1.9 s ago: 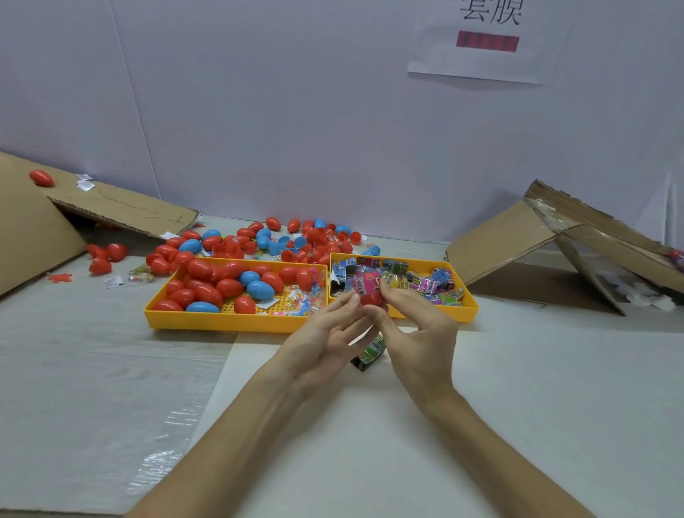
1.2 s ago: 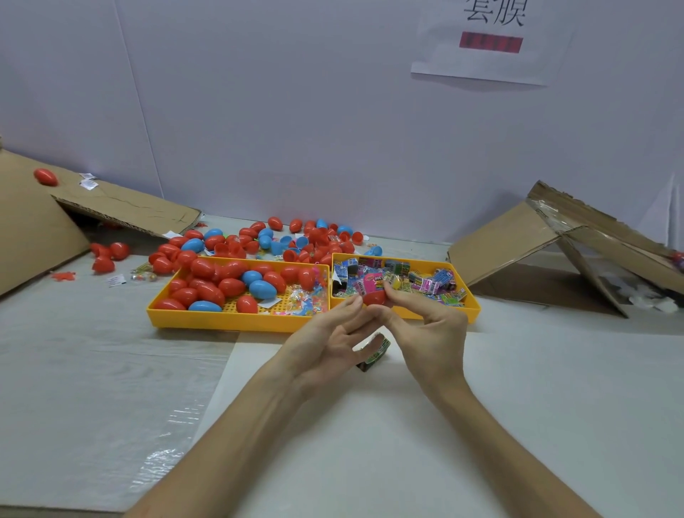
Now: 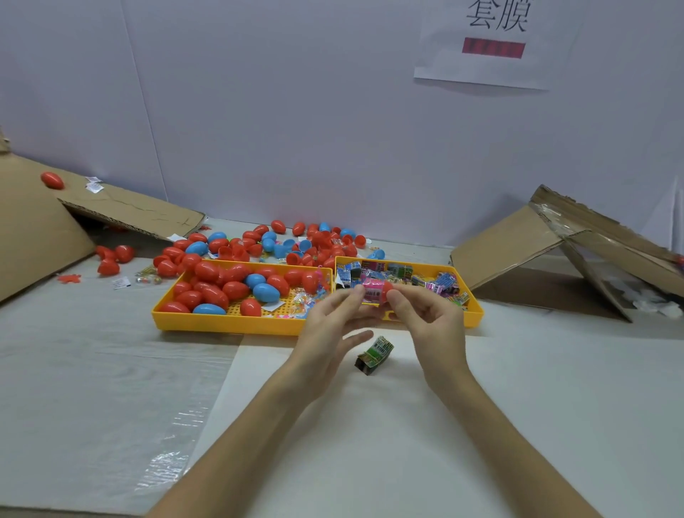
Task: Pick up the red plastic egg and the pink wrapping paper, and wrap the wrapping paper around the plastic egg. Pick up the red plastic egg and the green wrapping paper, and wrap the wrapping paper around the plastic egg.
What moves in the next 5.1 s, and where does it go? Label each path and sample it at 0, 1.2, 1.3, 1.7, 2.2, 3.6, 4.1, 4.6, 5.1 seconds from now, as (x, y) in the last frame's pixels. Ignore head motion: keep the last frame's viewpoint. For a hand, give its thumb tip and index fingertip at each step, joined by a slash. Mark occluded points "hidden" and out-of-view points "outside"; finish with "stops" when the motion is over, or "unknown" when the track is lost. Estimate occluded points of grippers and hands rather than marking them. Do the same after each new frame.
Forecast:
red plastic egg: (377, 292) (371, 293) (370, 295) (374, 296) (376, 300) (376, 298) (416, 281) (642, 228) hidden
pink wrapper sleeve: (374, 290) (369, 293) (369, 294) (374, 296) (376, 299) (374, 298) (423, 284) (643, 227) hidden
green wrapper sleeve: (375, 354) (375, 354) (375, 354) (375, 354) (375, 354) (375, 354) (375, 354) (388, 351) (383, 342)
left hand: (365, 282)/(382, 292) (359, 287)/(365, 285) (360, 290)/(364, 286) (368, 296)/(366, 292) (372, 298)/(371, 293) (360, 289)/(377, 295) (398, 352)/(393, 311) (380, 362)/(397, 328) (388, 360)/(387, 320)
right hand: (391, 291)/(384, 284) (386, 300)/(384, 290) (382, 304)/(381, 295) (384, 303)/(386, 297) (388, 307)/(388, 307) (381, 305)/(383, 284) (420, 289)/(420, 274) (451, 261)/(442, 268) (383, 346)/(397, 352)

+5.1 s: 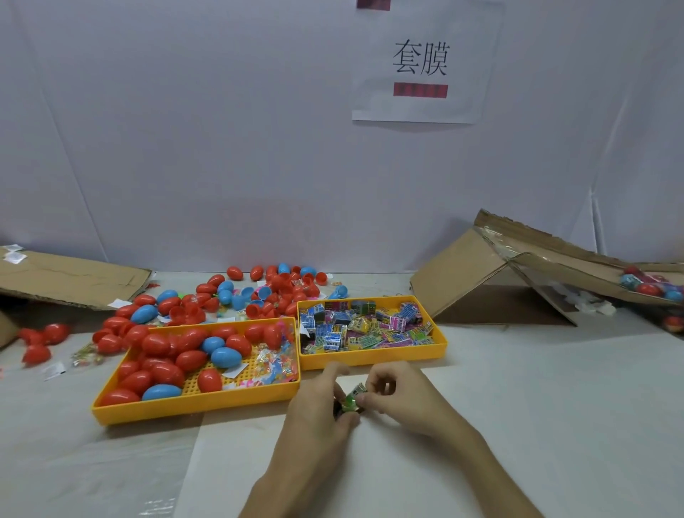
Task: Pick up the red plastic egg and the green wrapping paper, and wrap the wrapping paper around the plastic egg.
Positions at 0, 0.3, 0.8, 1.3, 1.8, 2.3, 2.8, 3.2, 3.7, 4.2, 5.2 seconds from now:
green wrapper sleeve: (354, 398) (359, 398) (359, 393) (362, 378) (356, 383) (353, 369) (352, 370) (349, 378) (349, 380) (351, 391) (360, 384)
left hand: (361, 412)/(355, 370) (360, 412)/(356, 373) (351, 377)/(345, 351) (344, 394)/(353, 377) (350, 378)/(358, 382) (351, 378)/(348, 381) (343, 378)/(341, 385) (339, 382)/(336, 380) (342, 375)/(340, 372) (333, 380)/(345, 373) (271, 344)/(303, 317)
right hand: (355, 398)/(370, 402) (370, 384)/(376, 395) (364, 380)/(364, 389) (368, 368)/(370, 378) (356, 378)/(358, 383) (354, 368)/(360, 373) (359, 371)/(359, 374) (358, 375)/(355, 377) (360, 369)/(356, 374) (348, 378)/(347, 388) (354, 373)/(356, 377)

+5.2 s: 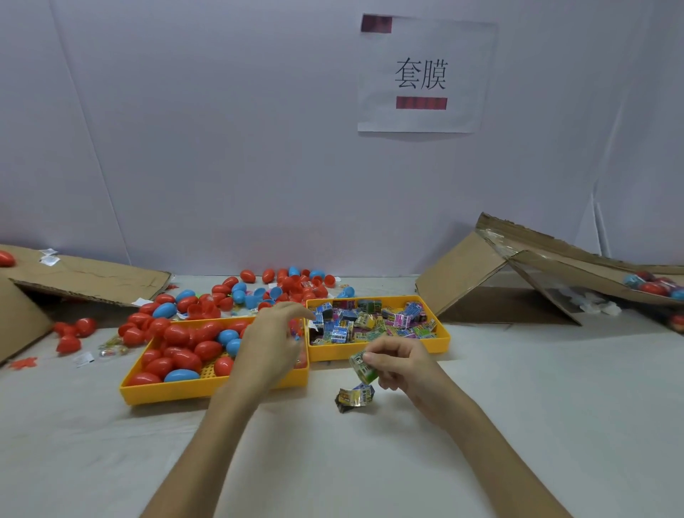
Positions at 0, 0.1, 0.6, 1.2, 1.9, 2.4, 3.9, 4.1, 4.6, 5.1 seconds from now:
red plastic egg: (294, 325) (294, 325) (285, 332) (343, 333) (349, 345) (347, 346) (347, 358) (347, 361) (349, 359) (345, 347)
green wrapper sleeve: (364, 367) (366, 366) (366, 365) (375, 344) (368, 344) (366, 345) (359, 354) (359, 356) (359, 349) (342, 332)
left hand: (282, 334)/(312, 310) (278, 335)/(310, 311) (275, 342)/(303, 318) (349, 343)/(344, 312) (350, 347)/(347, 329) (350, 351)/(347, 334) (360, 360)/(357, 340) (360, 360)/(357, 343) (360, 361)/(353, 344) (340, 348)/(336, 339)
right hand: (359, 359)/(361, 361) (362, 357)/(363, 358) (364, 355)/(364, 357) (375, 337)/(374, 338) (375, 339)/(368, 335) (374, 341)/(365, 339) (361, 352)/(359, 345) (361, 353)/(360, 346) (354, 354)/(359, 329) (341, 363)/(352, 339)

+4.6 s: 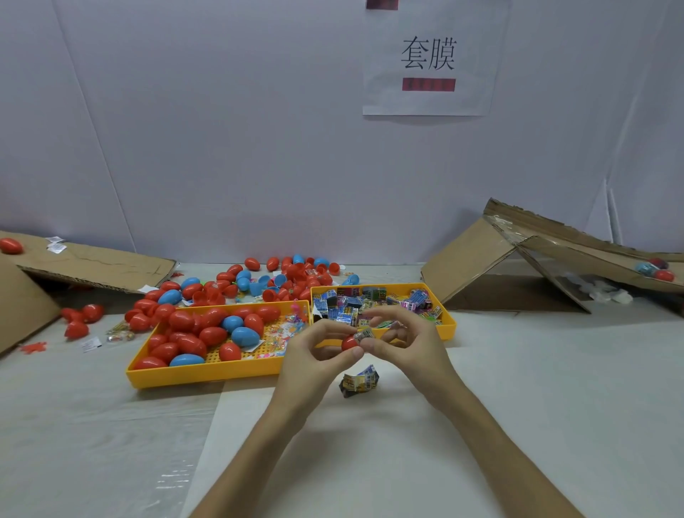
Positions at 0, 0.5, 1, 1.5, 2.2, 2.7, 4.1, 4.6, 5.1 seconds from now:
red plastic egg: (353, 343) (349, 330) (348, 331) (351, 329) stops
green wrapper sleeve: (363, 334) (347, 318) (349, 318) (348, 316) (347, 319) (348, 317) (348, 318) (348, 321) (345, 316)
left hand: (365, 346)/(357, 329) (344, 333)/(340, 324) (337, 325)/(346, 322) (341, 325)/(350, 319) (342, 328)/(350, 320) (342, 328)/(346, 320) (338, 320)/(370, 325) (339, 322)/(372, 330) (346, 315)/(375, 322)
right hand: (359, 339)/(363, 314) (345, 348)/(356, 324) (354, 341)/(360, 324) (352, 341)/(361, 316) (355, 337)/(352, 313) (353, 338)/(358, 311) (349, 341)/(358, 307) (355, 343)/(361, 317) (357, 337)/(362, 308)

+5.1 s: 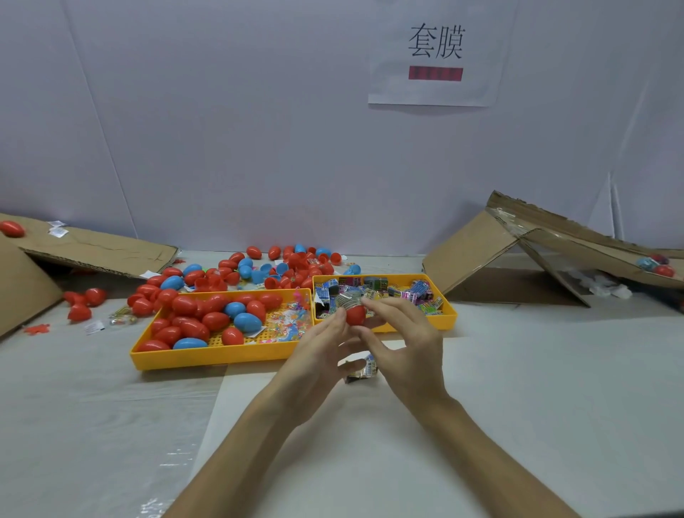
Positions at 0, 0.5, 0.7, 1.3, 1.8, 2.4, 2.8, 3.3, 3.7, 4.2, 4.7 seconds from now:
green wrapper sleeve: (348, 302) (351, 307) (346, 308) (350, 307) (350, 305) (352, 309) (357, 313) (350, 307) stops
left hand: (349, 302)/(377, 309) (351, 312)/(374, 321) (347, 305)/(372, 312) (345, 305)/(378, 315) (344, 308)/(378, 311) (352, 306)/(365, 320) (358, 317)/(366, 331) (349, 310)/(359, 325) (351, 304)/(366, 316) (348, 303)/(372, 318) (350, 308)/(378, 318)
right hand: (360, 323)/(365, 295) (362, 325)/(364, 303) (356, 330)/(357, 294) (360, 326)/(365, 302) (355, 326)/(365, 292) (369, 316)/(367, 309) (373, 322)/(373, 324) (370, 326)/(368, 333) (360, 324)/(356, 297) (364, 323)/(362, 300) (366, 321)/(368, 298)

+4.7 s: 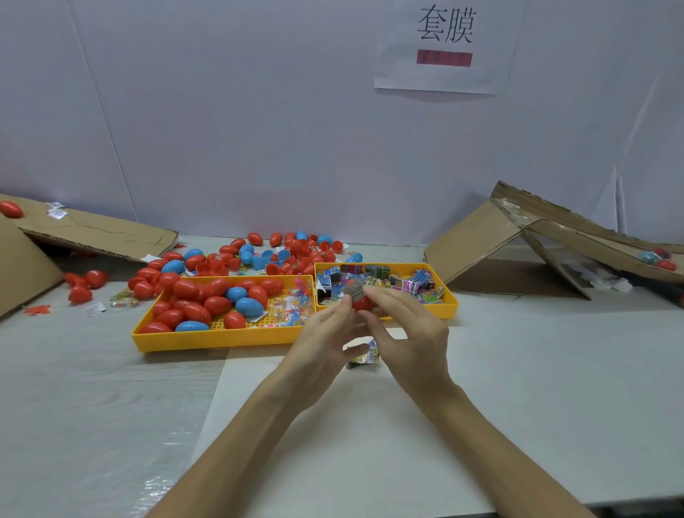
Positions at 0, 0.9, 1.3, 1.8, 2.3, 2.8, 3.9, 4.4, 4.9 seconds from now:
left hand: (354, 293)/(381, 304) (361, 296)/(376, 303) (359, 297)/(384, 302) (352, 295)/(382, 301) (350, 294)/(387, 299) (355, 293)/(369, 295) (372, 313)/(368, 281) (358, 303)/(357, 271) (354, 300)/(356, 281)
right hand: (370, 307)/(372, 284) (364, 311)/(361, 284) (366, 310)/(368, 290) (364, 311)/(369, 285) (365, 310)/(370, 284) (368, 306)/(366, 289) (385, 306)/(385, 311) (384, 301)/(381, 302) (366, 304)/(365, 284)

